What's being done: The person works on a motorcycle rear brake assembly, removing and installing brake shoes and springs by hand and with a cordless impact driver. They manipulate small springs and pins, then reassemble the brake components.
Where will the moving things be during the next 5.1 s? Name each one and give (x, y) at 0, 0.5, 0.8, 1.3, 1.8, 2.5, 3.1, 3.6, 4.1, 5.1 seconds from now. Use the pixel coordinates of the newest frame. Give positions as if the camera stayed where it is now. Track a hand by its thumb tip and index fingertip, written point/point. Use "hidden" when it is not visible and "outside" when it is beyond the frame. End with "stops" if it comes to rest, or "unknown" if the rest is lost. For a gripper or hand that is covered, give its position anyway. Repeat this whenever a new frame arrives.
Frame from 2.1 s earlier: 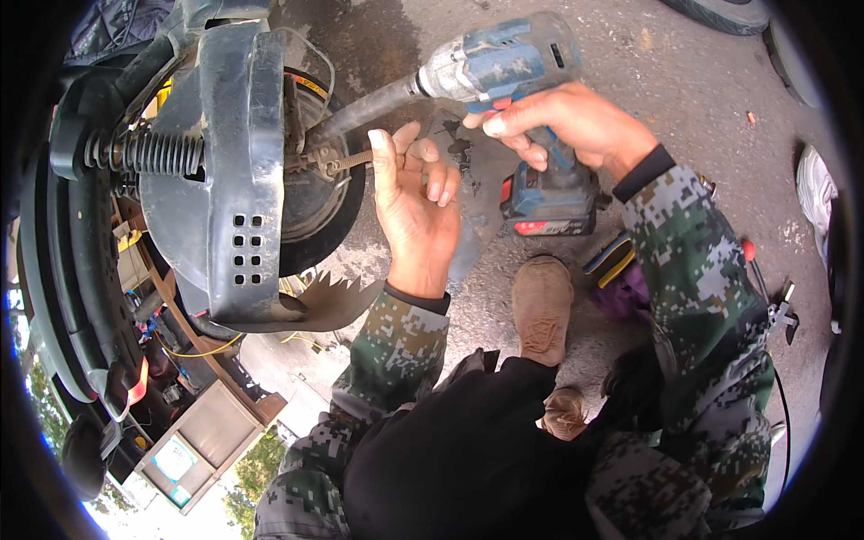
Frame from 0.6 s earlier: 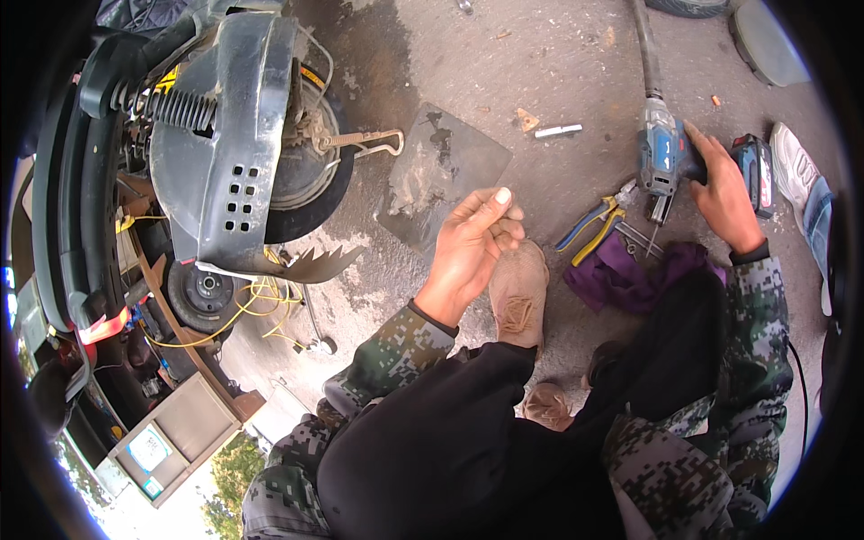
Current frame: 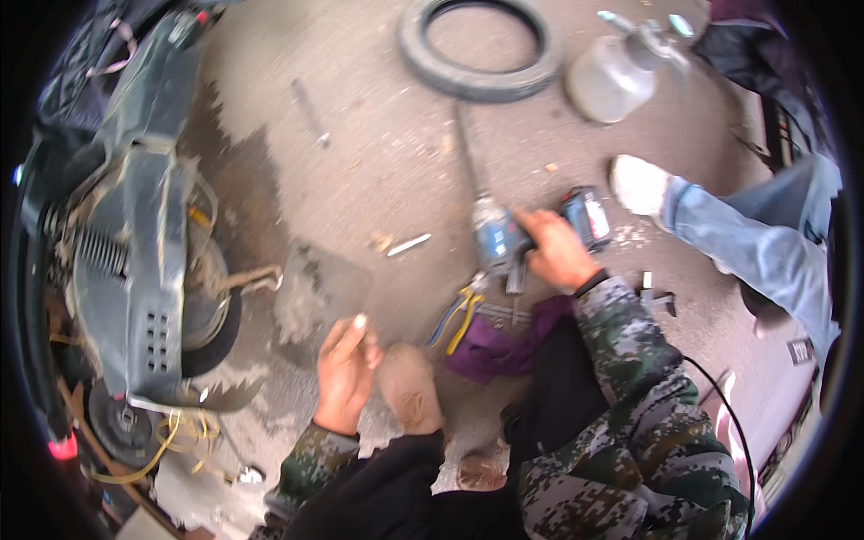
small metal nut: hidden (373, 331) (378, 331) (382, 368) hidden hidden hidden hidden hidden hidden
left hand: (359, 318)/(363, 324) (364, 334)/(374, 329) (367, 334)/(383, 329) (367, 353)/(390, 370) (371, 379)/(378, 373) unknown
right hand: (536, 251)/(519, 211) (539, 219)/(515, 184) (499, 263)/(489, 241) (393, 382)/(390, 371) (435, 384)/(438, 366) outside unknown

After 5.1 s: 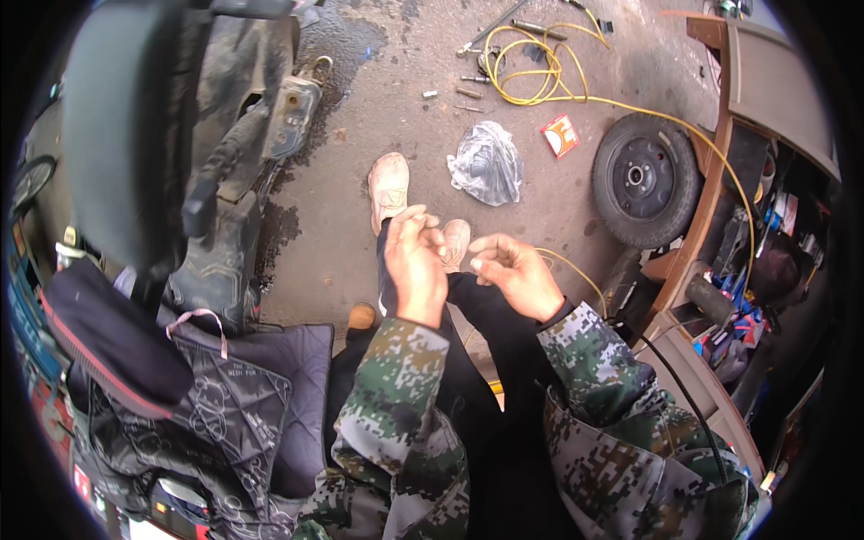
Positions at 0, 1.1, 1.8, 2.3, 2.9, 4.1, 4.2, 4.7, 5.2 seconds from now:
small metal nut: hidden hidden (404, 172) (395, 168) (391, 164) (305, 110) stops
left hand: (416, 216)/(420, 206) (391, 211)/(387, 215) (352, 188)/(360, 194) (287, 168)/(292, 165) (283, 132)/(288, 117) (292, 147)/(298, 131) (292, 151)/(298, 133) (292, 153)/(298, 134) (304, 143)/(305, 129)
right hand: (475, 264)/(469, 251) (418, 194)/(414, 185) (406, 175)/(402, 170) (398, 167)/(391, 165) (392, 169)/(386, 164) (309, 103)/(302, 105) stops

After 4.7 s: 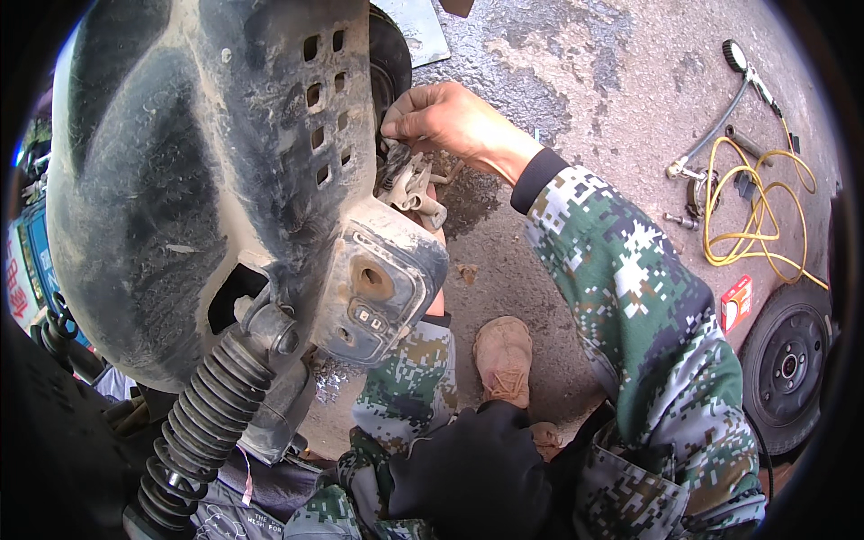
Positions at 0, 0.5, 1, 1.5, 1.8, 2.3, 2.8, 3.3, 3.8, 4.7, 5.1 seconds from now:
small metal nut: (390, 142) (390, 144) (387, 149) (396, 156) (400, 152) (403, 151) (405, 155) stops
left hand: (364, 201)/(376, 171) (383, 193)/(387, 165) (364, 196)/(375, 171) (371, 204)/(379, 176) stops
right hand: (392, 132)/(385, 133) (394, 134)/(384, 135) (392, 137)/(377, 136) (420, 166)/(391, 151) (418, 163)/(395, 143) (430, 153)/(398, 130) (427, 162)/(402, 140) (429, 159)/(405, 137) (432, 156)/(405, 138) stops

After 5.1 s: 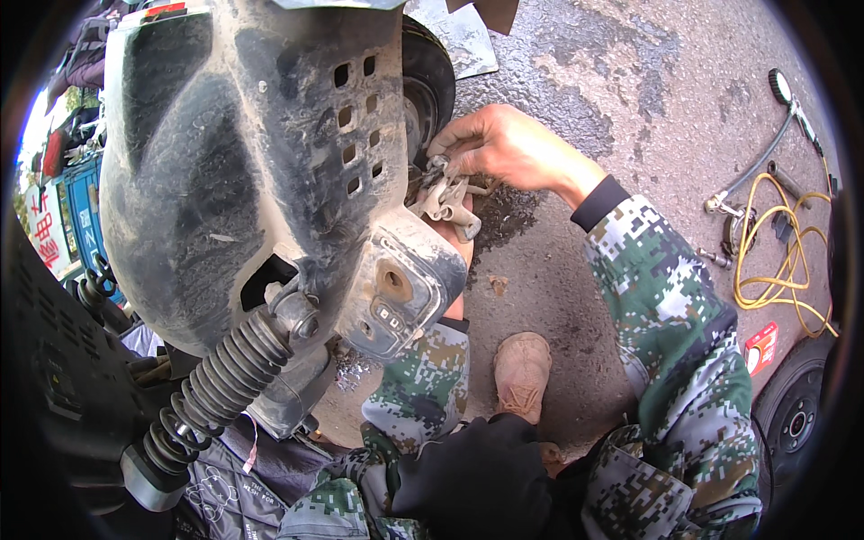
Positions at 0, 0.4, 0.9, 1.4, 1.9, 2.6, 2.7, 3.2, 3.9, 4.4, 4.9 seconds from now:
small metal nut: (437, 162) (435, 163) (436, 164) (434, 165) (433, 169) (429, 170) (428, 170) (427, 175) (426, 176) (435, 166) (437, 168)
left hand: (411, 200)/(422, 172) (410, 204)/(423, 174) (409, 207)/(422, 177) (406, 206)/(421, 175) (405, 208)/(417, 186) (403, 214)/(414, 192) (402, 215)/(413, 193) (399, 217)/(411, 196) (409, 213)/(421, 191) (402, 205)/(418, 185) (418, 191)/(435, 180)
right hand: (458, 167)/(440, 149) (459, 162)/(439, 148) (458, 163)/(435, 145) (452, 170)/(436, 151) (453, 175)/(436, 158) (447, 173)/(433, 157) (446, 172)/(432, 156) (443, 176)/(427, 161) (451, 173)/(428, 163) (462, 159)/(451, 154) (468, 162)/(449, 157)

